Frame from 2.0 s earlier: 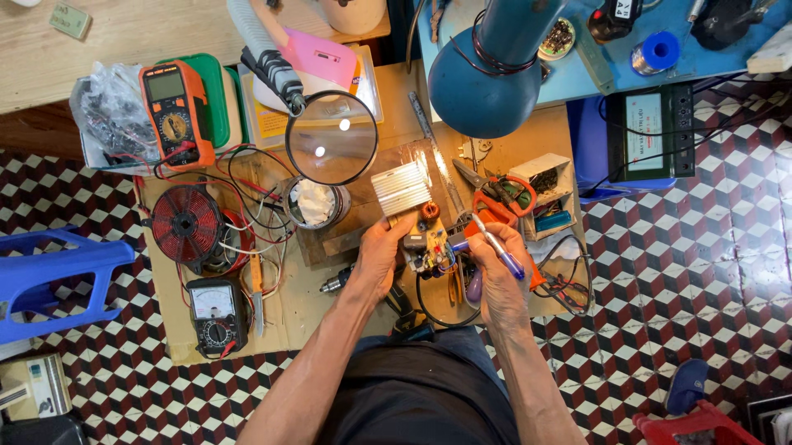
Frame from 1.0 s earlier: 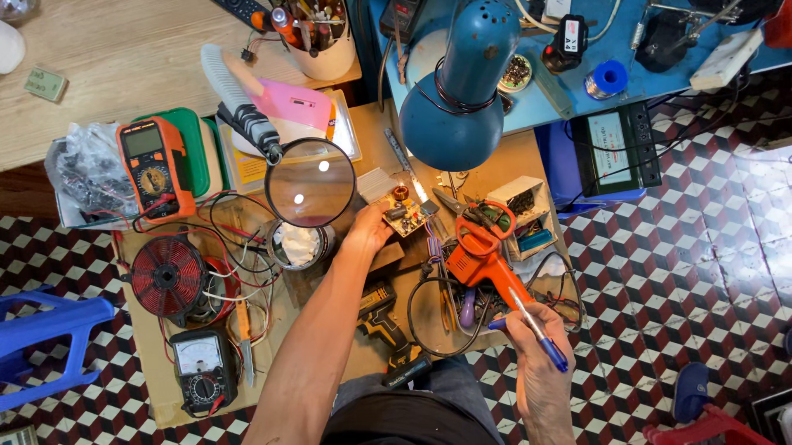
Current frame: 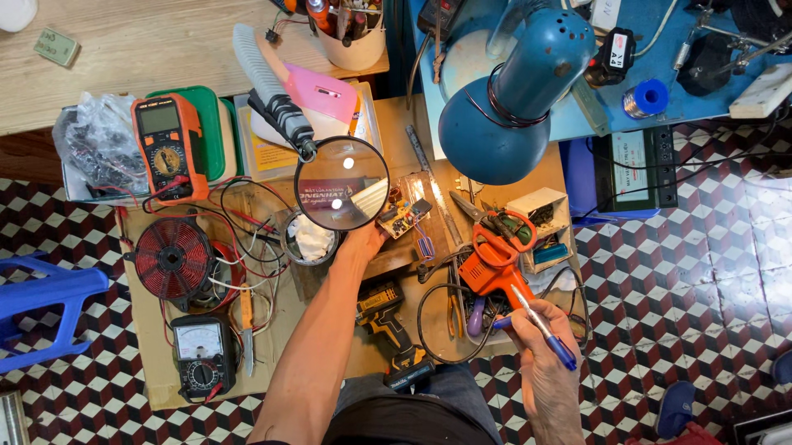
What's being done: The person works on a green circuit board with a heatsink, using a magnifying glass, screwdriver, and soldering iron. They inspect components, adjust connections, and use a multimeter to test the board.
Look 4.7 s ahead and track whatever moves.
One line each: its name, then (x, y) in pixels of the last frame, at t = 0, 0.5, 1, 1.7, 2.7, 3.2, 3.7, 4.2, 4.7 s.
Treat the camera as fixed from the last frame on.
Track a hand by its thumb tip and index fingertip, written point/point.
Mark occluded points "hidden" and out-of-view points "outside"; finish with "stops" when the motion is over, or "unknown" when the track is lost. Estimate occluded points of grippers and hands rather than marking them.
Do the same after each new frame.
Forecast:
blue and white pen: (543, 328) (539, 319) (528, 317) (540, 325) (561, 263) (500, 272) (500, 274) (505, 271) (530, 265)
blue pen cap: (502, 323) (499, 316) (490, 316) (502, 321) (516, 262) (461, 279) (461, 278) (463, 272) (460, 261)
small flat metal tab: hidden hidden hidden hidden (413, 254) (426, 272) (435, 275) (445, 274) (444, 271)
left hand: (380, 196)/(382, 190) (389, 207)/(390, 203) (395, 236)/(398, 228) (382, 213)/(379, 203) (411, 259)/(407, 248) (426, 273)/(426, 259) (419, 262)/(437, 265) (444, 268)/(449, 267) (444, 266)/(451, 260)
right hand: (519, 317)/(530, 304) (515, 311)/(523, 295) (506, 310)/(514, 295) (518, 314)/(526, 301) (531, 257)/(542, 238) (474, 273)/(482, 251) (474, 272)/(483, 252) (479, 268)/(489, 248) (517, 266)/(505, 260)

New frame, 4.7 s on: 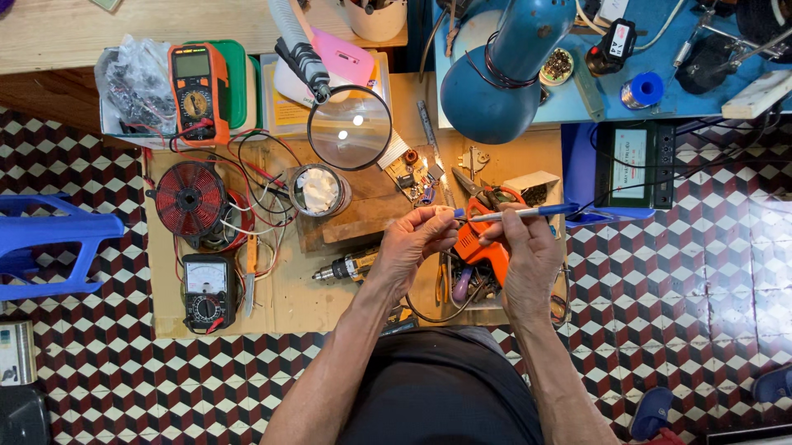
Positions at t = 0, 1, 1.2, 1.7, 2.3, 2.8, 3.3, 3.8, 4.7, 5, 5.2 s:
blue and white pen: (522, 213) (522, 215) (526, 217) (621, 126) (623, 45) stops
blue pen cap: (458, 214) (484, 217) (491, 218) hidden hidden hidden hidden hidden hidden hidden hidden
yellow and black cordless drill: (360, 268) (360, 268) (360, 268) (360, 268) (360, 268) (360, 268) (360, 268) (360, 268) (365, 280) (355, 283) (347, 302)
small flat metal tab: (442, 211) hidden hidden (447, 222) (394, 219) (362, 217) (355, 222) stops
thin drill bit: hidden hidden hidden hidden hidden hidden hidden hidden (312, 278) (303, 279) (290, 284)
left hand: (443, 215)/(450, 214) (463, 221)/(468, 216) (471, 220)/(476, 219) (424, 225)/(424, 217) (357, 234)/(357, 233) (364, 209)/(364, 214) (344, 222)/(350, 224) (386, 264)/(388, 285) (396, 286)/(393, 296) (386, 294)/(385, 293) (382, 315)/(377, 311)
right hand: (510, 215)/(500, 211) (505, 211)/(498, 218) (511, 210)/(502, 220) (615, 124)/(608, 133) (523, 242)/(535, 222) (496, 290)/(513, 274) (486, 287)/(504, 271) (496, 273)/(507, 260) (412, 329)/(414, 314) (401, 337)/(406, 323) (377, 319)/(399, 297)

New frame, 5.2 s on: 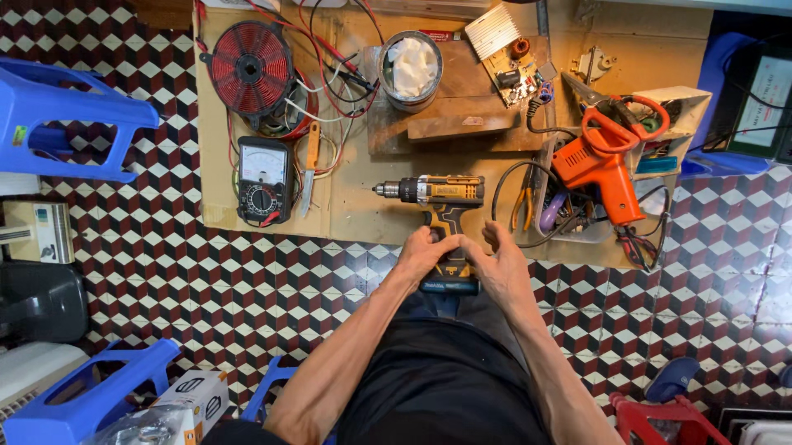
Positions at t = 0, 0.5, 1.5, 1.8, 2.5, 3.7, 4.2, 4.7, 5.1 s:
yellow and black cordless drill: (447, 210) (551, 303) (576, 377) (576, 361) (492, 230) (465, 174) stops
thin drill bit: (365, 189) (444, 209) hidden hidden hidden (514, 150) (509, 150) (556, 169) (566, 173)
left hand: (460, 238)/(450, 235) (490, 302)/(477, 278) (586, 254)/(581, 228) (544, 225)/(563, 229) (392, 194)/(400, 196) (521, 163)/(520, 161) (512, 167)/(511, 159) (545, 170)/(534, 172) (554, 176)/(544, 179)
right hand: (464, 239)/(485, 221) (539, 287)/(532, 264) (516, 340)/(524, 331) (527, 339)/(523, 327) (465, 233)/(454, 225) (615, 179)/(592, 178) (720, 163)/(699, 159) (576, 190)/(562, 180) (579, 189)/(566, 186)

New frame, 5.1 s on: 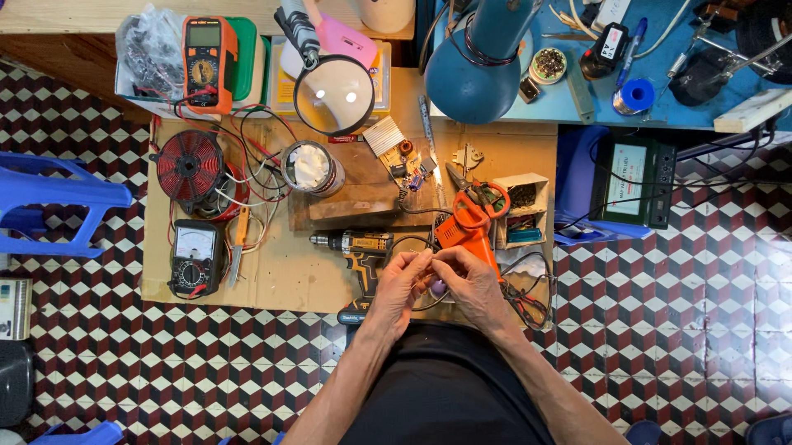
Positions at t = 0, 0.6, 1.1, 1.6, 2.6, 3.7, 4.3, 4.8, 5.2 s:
thin drill bit: (432, 251) (429, 247) (427, 244) hidden hidden (489, 147) (454, 211) (443, 211) (438, 211)
left hand: (423, 254)/(421, 256) (406, 251)/(413, 252) (418, 247)/(425, 252) (431, 187)/(433, 186) (417, 196)/(421, 198) (503, 128)/(499, 119) (431, 214)/(442, 204) (413, 214)/(419, 208) (410, 218)/(417, 208)
right hand: (437, 264)/(432, 262) (443, 274)/(444, 265) (441, 260)/(440, 257) (519, 173)/(527, 165) (577, 36)/(572, 33) (545, 151)/(537, 153) (453, 207)/(445, 216) (431, 207)/(427, 218) (430, 210)/(421, 221)

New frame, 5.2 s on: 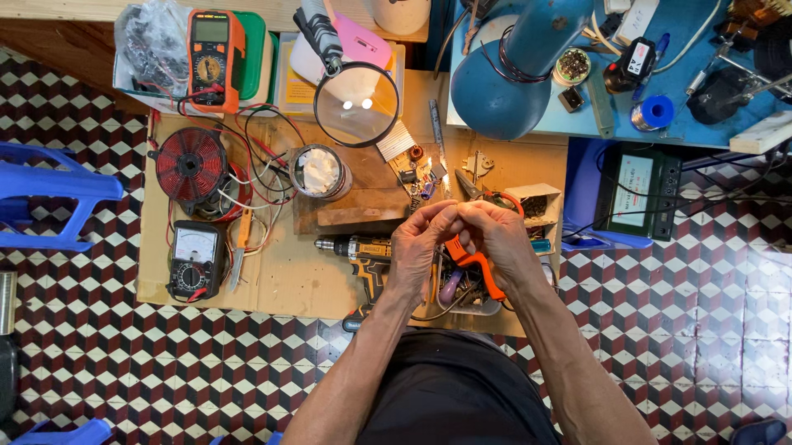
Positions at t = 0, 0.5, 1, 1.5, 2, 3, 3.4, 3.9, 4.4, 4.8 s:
orange soldering gun: (470, 258) (470, 258) (470, 258) (470, 258) (470, 258) (470, 258) (470, 258) (470, 258) (456, 252) (453, 252)
thin drill bit: (457, 204) (452, 206) (523, 110) stops
left hand: (447, 216)/(453, 205) (442, 216)/(457, 214) (518, 145)/(513, 141) (501, 134)/(501, 143) (345, 258)/(336, 286) (300, 276)/(311, 272) (297, 264)/(297, 293) (299, 272)/(306, 264) (346, 281)/(351, 271) (366, 288)/(370, 277)
right hand: (467, 208)/(457, 219) (470, 212)/(458, 223) (551, 263)/(531, 265) (555, 300)/(537, 302) (534, 287)/(516, 294) (408, 315)/(412, 307) (415, 317)/(431, 309) (415, 296)/(423, 290) (453, 275)/(484, 262) (455, 270)/(477, 266)

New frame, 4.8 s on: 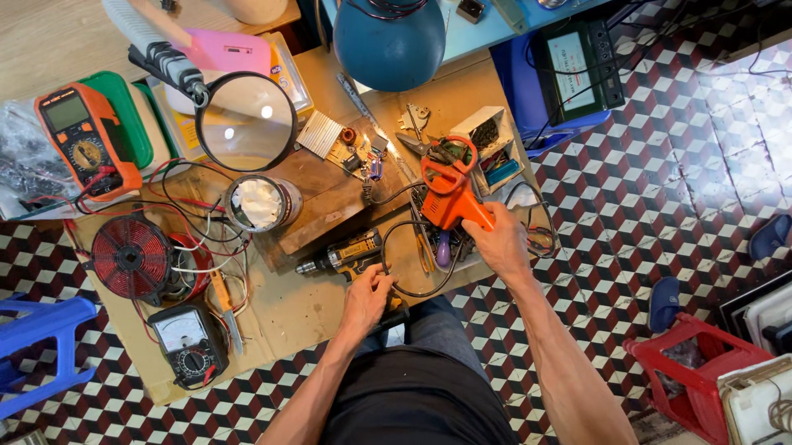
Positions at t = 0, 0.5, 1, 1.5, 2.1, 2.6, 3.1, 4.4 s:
orange soldering gun: (453, 205) (562, 203) (588, 155) (497, 99) (482, 92) stops
slim grey-green plastic case: (510, 12) (510, 12) (510, 12) (510, 12) (510, 12) (516, 15) (507, 177) (430, 226)
left hand: (390, 277)/(387, 265) (387, 275)/(385, 261) (388, 258)/(383, 247) (390, 279)/(378, 269) (391, 257)/(367, 249) (413, 240)/(390, 218) (516, 195)/(506, 164) (425, 220)/(407, 205)
right hand: (464, 222)/(482, 207) (564, 239)/(581, 233) (603, 180)/(599, 183) (516, 102)/(511, 101) (539, 91)/(541, 82) (531, 32)/(547, 24) (524, 175)/(509, 164) (417, 205)/(409, 217)

